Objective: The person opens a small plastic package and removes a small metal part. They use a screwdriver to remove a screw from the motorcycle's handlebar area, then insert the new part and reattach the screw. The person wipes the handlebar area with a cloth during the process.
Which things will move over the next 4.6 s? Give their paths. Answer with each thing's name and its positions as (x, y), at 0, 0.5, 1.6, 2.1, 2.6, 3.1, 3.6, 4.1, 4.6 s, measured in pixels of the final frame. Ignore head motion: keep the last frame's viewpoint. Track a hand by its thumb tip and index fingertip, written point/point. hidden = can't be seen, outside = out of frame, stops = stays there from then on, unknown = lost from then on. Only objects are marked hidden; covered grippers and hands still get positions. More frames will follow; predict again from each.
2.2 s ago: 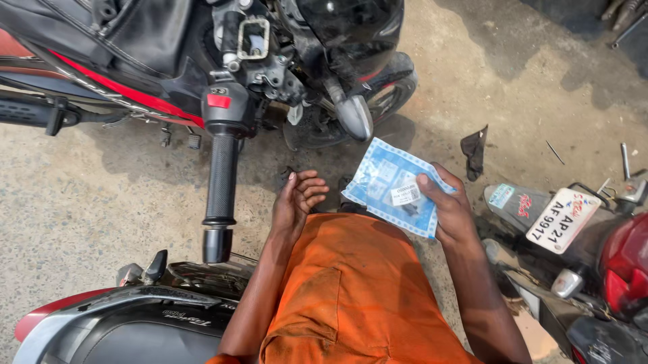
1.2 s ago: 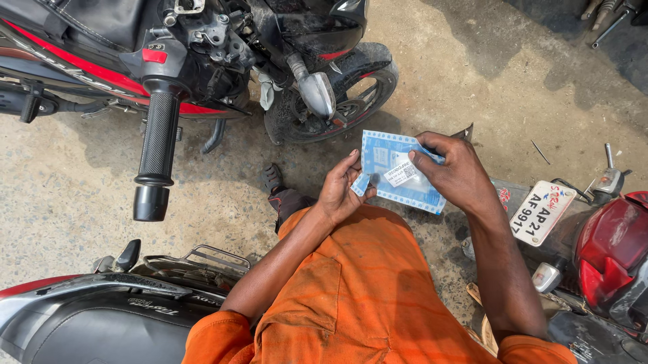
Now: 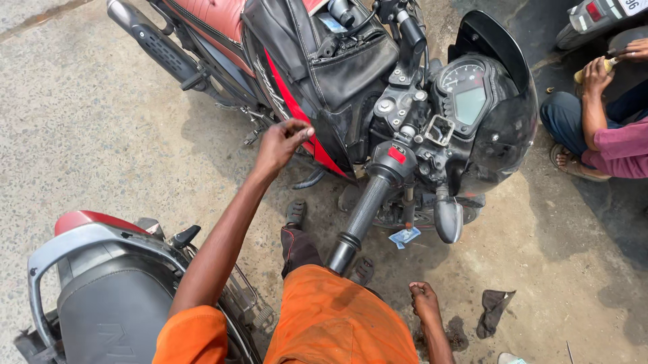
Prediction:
small black piston with spring: hidden hidden (337, 217) (342, 243) (347, 273) (346, 281) (349, 272) (350, 268) (354, 264)
left hand: (313, 130)/(312, 130) (325, 42)/(334, 38) (323, 195)/(334, 196) (329, 231)/(337, 233) (333, 268)/(344, 264) (332, 270)/(348, 273) (340, 268)/(354, 260) (343, 261)/(354, 256) (344, 263)/(356, 255)
right hand: (407, 276)/(406, 276) (357, 272)/(355, 269) (337, 220)/(341, 212) (344, 255)/(347, 239) (346, 283)/(351, 270) (348, 291)/(352, 282) (347, 289)/(352, 273) (345, 281)/(340, 276) (357, 279)/(348, 273)

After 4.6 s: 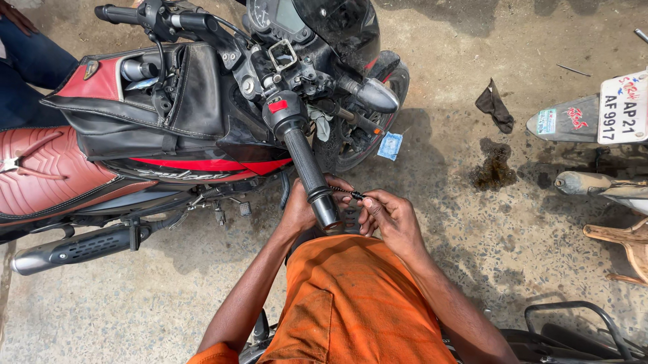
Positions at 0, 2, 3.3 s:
small clear grease sachet: (142, 85) (142, 85) (288, 233)
small black piston with spring: (353, 194) (288, 208) hidden
right hand: (366, 200)/(358, 205) (294, 204)/(291, 202) (317, 214)/(321, 212)

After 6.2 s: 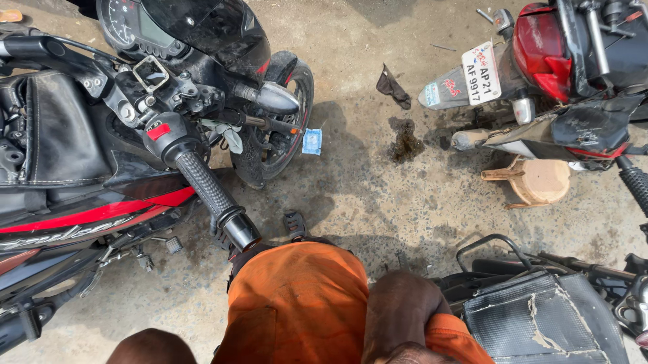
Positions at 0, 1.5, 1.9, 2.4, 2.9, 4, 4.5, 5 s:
small clear grease sachet: hidden (327, 227) (324, 220) (322, 223) (326, 233) (323, 235) (323, 234) (324, 242)
small black piston with spring: hidden (371, 216) (372, 212) (344, 187) (354, 209) (354, 217) (354, 220) (339, 221)
left hand: (340, 325)/(340, 304) (307, 234)/(307, 219) (317, 223)/(314, 209) (324, 223)/(317, 211) (333, 232)/(331, 221) (330, 227)/(324, 229) (335, 230)/(329, 227) (335, 232)/(327, 239)

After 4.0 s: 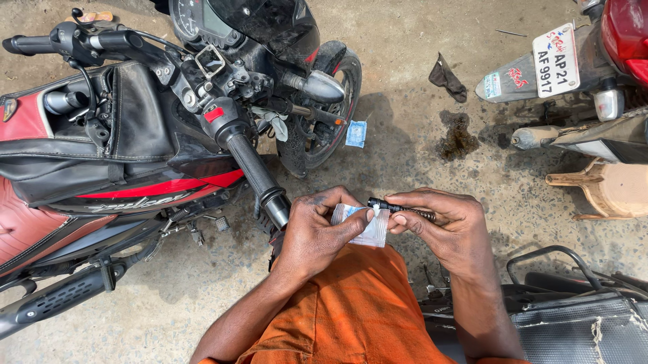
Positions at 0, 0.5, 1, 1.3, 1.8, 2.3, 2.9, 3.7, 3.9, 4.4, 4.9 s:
small clear grease sachet: (361, 223) (361, 222) (361, 230) (360, 229) (371, 232) (371, 235) (363, 237) (364, 232) (364, 233) (367, 233) (362, 242)
small black piston with spring: (395, 208) (395, 211) (379, 211) (382, 213) (391, 201) (382, 212) (379, 218) (387, 211) (388, 212) (391, 220) (381, 221)
left hand: (369, 216)/(362, 217) (374, 219)/(368, 216) (374, 221)/(365, 228) (371, 221)/(361, 228) (367, 221)/(371, 223) (368, 225)/(369, 220) (371, 226)/(369, 229) (360, 224)/(361, 227) (362, 226)/(365, 224) (366, 225)/(368, 223) (363, 227)/(359, 236)
right hand: (400, 217)/(393, 198) (397, 218)/(392, 199) (395, 223)/(387, 206) (397, 220)/(386, 207) (401, 214)/(395, 195) (391, 225)/(383, 202) (384, 230)/(384, 213) (396, 224)/(395, 207) (396, 226)/(396, 208) (392, 231)/(392, 215) (393, 234)/(391, 221)

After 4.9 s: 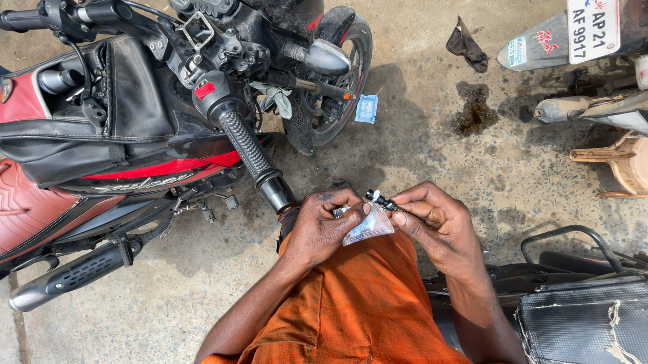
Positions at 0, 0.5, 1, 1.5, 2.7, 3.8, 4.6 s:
small clear grease sachet: (367, 224) (315, 264) (72, 96) stops
small black piston with spring: (387, 203) (455, 139) (406, 139) (384, 154) (376, 154) (368, 144) (373, 142)
left hand: (368, 209)/(363, 218) (275, 263)/(285, 248) (39, 97)/(30, 98) (353, 179)/(359, 170) (368, 164)/(360, 158) (366, 155)/(356, 150) (362, 156)/(355, 150)
right hand: (399, 217)/(397, 203) (462, 157)/(463, 148) (415, 155)/(414, 141) (383, 168)/(377, 162) (411, 166)/(378, 142) (399, 155)/(363, 139) (396, 162)/(368, 146)

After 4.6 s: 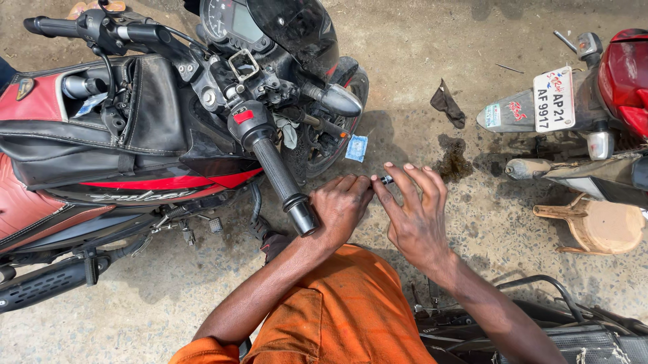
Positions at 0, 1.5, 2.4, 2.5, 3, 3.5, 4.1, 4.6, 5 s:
small black piston with spring: (382, 181) (386, 189) (386, 182) (382, 178) (391, 191) (391, 181) (388, 186) stops
left hand: (371, 193)/(365, 187) (384, 200)/(391, 198) (387, 193)/(387, 191) (384, 192)/(382, 190) (382, 194)/(395, 196) (387, 195)/(386, 193) (385, 196)/(386, 195) (379, 186)/(387, 193) (378, 187)/(391, 196)
right hand: (400, 201)/(378, 184) (422, 190)/(383, 184) (402, 225)/(390, 182) (396, 232)/(388, 183) (410, 216)/(385, 177) (411, 226)/(396, 186) (422, 183)/(390, 174) (429, 180)/(390, 180) (419, 183)/(389, 175)

